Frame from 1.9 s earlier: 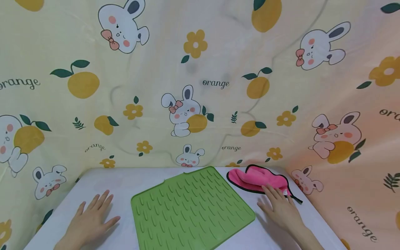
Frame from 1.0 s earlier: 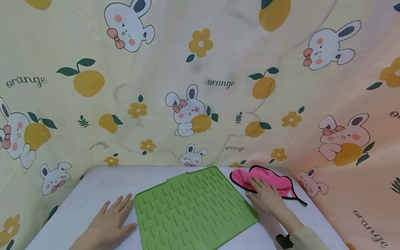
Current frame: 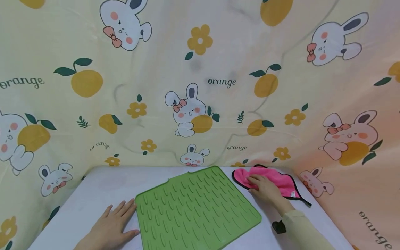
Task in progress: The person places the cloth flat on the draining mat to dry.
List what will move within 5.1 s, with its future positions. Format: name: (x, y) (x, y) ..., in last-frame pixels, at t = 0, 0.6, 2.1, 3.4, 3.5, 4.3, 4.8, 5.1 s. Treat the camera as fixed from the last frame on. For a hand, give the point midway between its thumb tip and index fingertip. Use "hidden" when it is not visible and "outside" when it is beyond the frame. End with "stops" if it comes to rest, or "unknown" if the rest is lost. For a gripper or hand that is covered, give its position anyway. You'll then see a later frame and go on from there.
pink cloth with black trim: (267, 181) (267, 181) (267, 183) (226, 182) (221, 185) (205, 206) (204, 212) (202, 213)
right hand: (252, 183) (252, 182) (260, 178) (237, 178) (232, 180) (199, 207) (193, 224) (191, 234)

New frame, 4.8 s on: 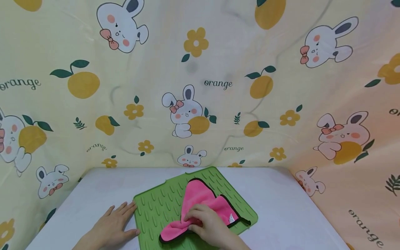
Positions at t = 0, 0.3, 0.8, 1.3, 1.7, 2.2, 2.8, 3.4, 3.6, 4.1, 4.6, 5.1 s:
left hand: (143, 218) (142, 218) (156, 212) (188, 217) (195, 227) (192, 227) (190, 217) (191, 219) (190, 221) (181, 237) (179, 242) (179, 241)
right hand: (190, 224) (187, 234) (193, 226) (222, 203) (226, 214) (228, 220) (230, 214) (231, 214) (232, 214) (235, 213) (237, 210) (238, 211)

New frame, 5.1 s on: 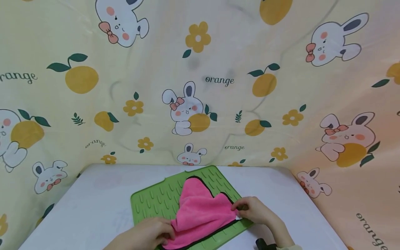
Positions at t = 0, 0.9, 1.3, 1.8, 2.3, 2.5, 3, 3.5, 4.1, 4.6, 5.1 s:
pink cloth with black trim: (201, 214) (205, 217) (205, 217) (204, 217) (204, 217) (204, 217) (205, 217) (207, 217) stops
left hand: (177, 241) outside (180, 233) (177, 230) (179, 234) (181, 233) (187, 236) (196, 243) (195, 244) (194, 240) (192, 210)
right hand: (238, 211) (243, 214) (228, 198) (203, 216) (201, 219) (203, 218) (219, 215) (218, 213) (199, 218) (214, 210) (219, 206)

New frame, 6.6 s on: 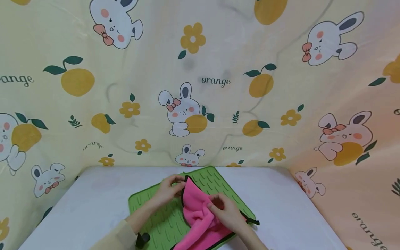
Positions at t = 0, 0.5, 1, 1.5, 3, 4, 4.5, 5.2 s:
pink cloth with black trim: (203, 217) (199, 214) (198, 215) (198, 215) (194, 214) (193, 211) stops
left hand: (189, 181) (184, 176) (175, 183) (168, 199) (167, 185) (154, 197) (154, 201) (153, 199)
right hand: (211, 201) (208, 204) (209, 210) (208, 210) (207, 206) (205, 180) (199, 181) (201, 177)

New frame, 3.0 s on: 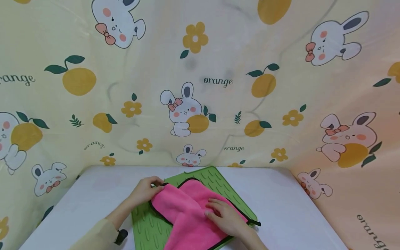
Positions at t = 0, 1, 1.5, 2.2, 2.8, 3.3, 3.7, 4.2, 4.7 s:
pink cloth with black trim: (195, 214) (194, 211) (193, 211) (192, 210) stops
left hand: (168, 185) (155, 197) (156, 201) (154, 199) (153, 186) (153, 191) (153, 190) (154, 192) (158, 201)
right hand: (208, 207) (206, 180) (200, 182) (202, 177) (211, 171) (211, 174) (211, 175) (210, 175) (214, 178)

